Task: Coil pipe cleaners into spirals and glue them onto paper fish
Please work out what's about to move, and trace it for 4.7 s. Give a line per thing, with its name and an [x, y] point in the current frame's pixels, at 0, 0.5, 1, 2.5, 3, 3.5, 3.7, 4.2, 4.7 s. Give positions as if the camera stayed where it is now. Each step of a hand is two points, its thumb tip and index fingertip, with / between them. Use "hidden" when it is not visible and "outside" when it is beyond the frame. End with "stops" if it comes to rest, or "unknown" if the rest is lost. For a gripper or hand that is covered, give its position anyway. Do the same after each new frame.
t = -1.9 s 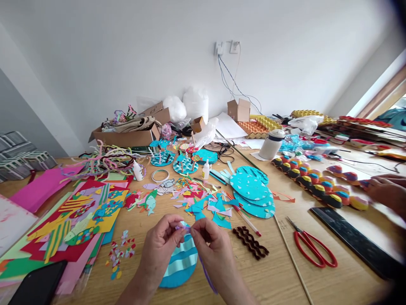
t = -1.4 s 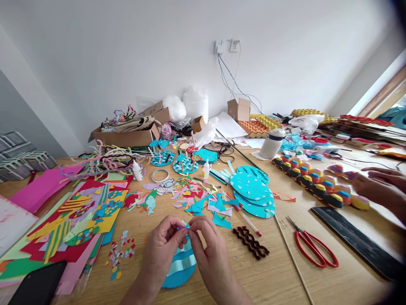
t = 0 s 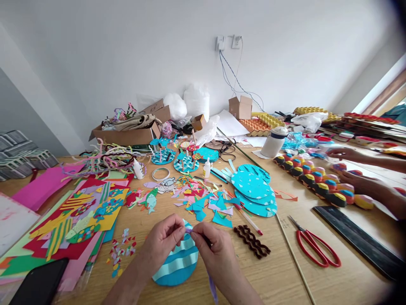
purple pipe cleaner: [189, 230] [208, 254] [209, 267] [182, 230] [181, 226] [179, 223] stops
left hand: [186, 226]/[184, 235] [183, 223]/[183, 236] [184, 229]/[182, 244] [157, 213]/[153, 230] [155, 212]/[153, 220] [155, 213]/[152, 223] [155, 214]/[149, 226] [154, 219]/[147, 225] [152, 222]/[147, 231]
right hand: [193, 234]/[192, 244] [191, 231]/[196, 241] [189, 235]/[195, 246] [206, 239]/[201, 234] [205, 235]/[200, 229] [206, 227]/[204, 228] [205, 232]/[205, 224] [209, 228]/[206, 230] [211, 224]/[208, 231]

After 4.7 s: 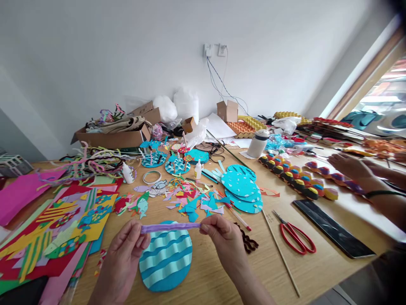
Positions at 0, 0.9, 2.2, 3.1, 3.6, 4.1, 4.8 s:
purple pipe cleaner: [171, 227] [173, 227] [186, 224] [161, 259] [153, 250] [168, 216] [175, 223]
red-handled scissors: [294, 235] [294, 235] [290, 232] hidden hidden [186, 239] [194, 240]
left hand: [145, 226]/[139, 237] [142, 225]/[140, 240] [192, 226]/[190, 227] [172, 214]/[171, 214] [165, 214]/[167, 212] [170, 218]/[172, 216] [174, 225]/[177, 234]
right hand: [203, 224]/[201, 231] [202, 221]/[203, 228] [286, 227]/[286, 229] unknown

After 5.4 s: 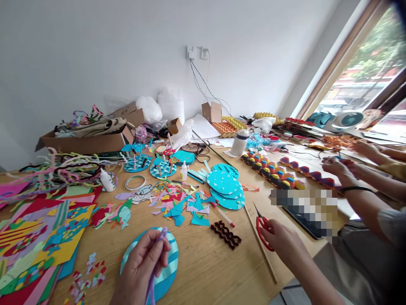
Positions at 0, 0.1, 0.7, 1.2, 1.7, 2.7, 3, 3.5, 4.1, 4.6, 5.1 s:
purple pipe cleaner: [156, 258] [167, 265] [188, 267] [215, 260] [221, 253] [181, 252] [181, 252] [169, 253] [166, 285] [164, 263] [155, 259]
purple pipe cleaner: hidden hidden hidden [177, 261] [195, 266] [191, 287] stops
wooden stick: [260, 242] [260, 242] [260, 242] [260, 242] [260, 242] [260, 242] [260, 242] [260, 242] [260, 242] [255, 232] hidden
left hand: [168, 239]/[169, 245] [177, 242]/[179, 246] [192, 236]/[192, 233] [187, 235]/[190, 235] [190, 249]/[198, 240] [164, 217]/[163, 226] [165, 223]/[165, 229] [153, 225]/[152, 233] [134, 249]/[131, 247] [143, 230]/[141, 231] [139, 217]/[137, 216]
right hand: [260, 226]/[264, 234] [268, 229]/[272, 237] [207, 249]/[202, 250] [206, 236]/[210, 249] [210, 235]/[214, 247] [191, 249]/[190, 260] [189, 260]/[185, 268] [191, 276]/[193, 281] [237, 245]/[240, 249] [261, 237]/[259, 242] unknown

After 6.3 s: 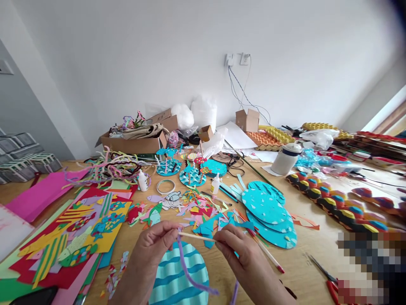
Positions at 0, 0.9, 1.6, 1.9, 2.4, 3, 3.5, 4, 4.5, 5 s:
purple pipe cleaner: [187, 273] [196, 285] [181, 282] [195, 291] [200, 229] [197, 215] [188, 240] [186, 225] [176, 242] [183, 285]
wooden stick: [213, 241] hidden [229, 255] [225, 260] hidden [242, 270] [233, 286] [261, 282] [229, 240] [208, 245]
left hand: [181, 229]/[182, 229] [187, 239]/[185, 238] [184, 242]/[183, 240] [181, 239]/[180, 243] [188, 246]/[189, 258] [187, 246]/[187, 248] [186, 262]/[191, 269] [172, 233]/[169, 231] [173, 244]/[169, 242] [168, 239]/[168, 245]
right hand: [216, 239]/[211, 245] [198, 247]/[187, 250] [197, 247]/[186, 251] [186, 251]/[179, 247] [191, 250]/[187, 264] [193, 244]/[194, 260] [186, 250]/[192, 258] [198, 249]/[192, 238] [181, 244]/[177, 258] [176, 253]/[177, 265]

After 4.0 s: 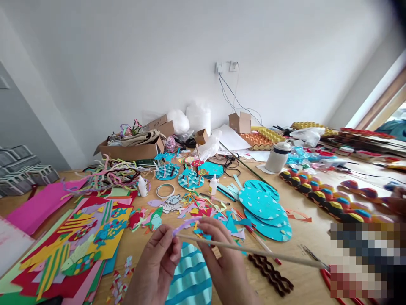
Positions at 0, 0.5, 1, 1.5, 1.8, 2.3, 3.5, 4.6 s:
purple pipe cleaner: [187, 223] [178, 239] [187, 278] [178, 270] [176, 260] [190, 221] [183, 263] [183, 242]
wooden stick: [244, 249] [230, 218] [208, 231] [219, 232] [220, 237] [216, 243] [221, 236] [228, 241]
left hand: [174, 231]/[172, 229] [176, 240]/[172, 239] [171, 238]/[171, 243] [172, 234]/[169, 238] [176, 237]/[173, 243] [178, 245]/[180, 249] [171, 233]/[169, 238] [179, 238]/[177, 231]
right hand: [199, 243]/[193, 233] [183, 241]/[180, 254] [179, 248]/[181, 261] [187, 259]/[175, 252] [179, 254]/[175, 252] [189, 235]/[191, 246] [177, 245]/[181, 258] [189, 241]/[187, 250]

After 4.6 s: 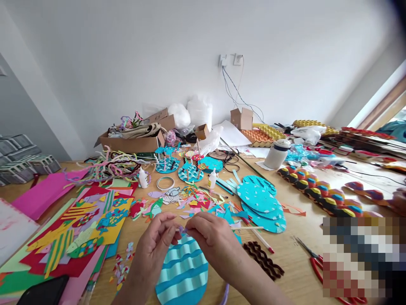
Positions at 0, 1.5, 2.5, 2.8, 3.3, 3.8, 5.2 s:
purple pipe cleaner: [182, 230] [194, 241] [175, 211] [186, 216] [182, 234] [185, 234] [182, 232]
wooden stick: [225, 229] [221, 217] [215, 245] [219, 203] [222, 220] [214, 222] [225, 217]
left hand: [179, 225]/[177, 219] [185, 226]/[187, 231] [176, 226]/[175, 226] [182, 239]/[182, 236] [178, 229]/[179, 233] [176, 239]/[187, 237] [180, 230]/[181, 229]
right hand: [188, 229]/[186, 236] [190, 230]/[186, 232] [199, 232]/[198, 237] [195, 227]/[193, 217] [182, 235]/[181, 245] [188, 231]/[188, 243] [195, 235]/[187, 233]

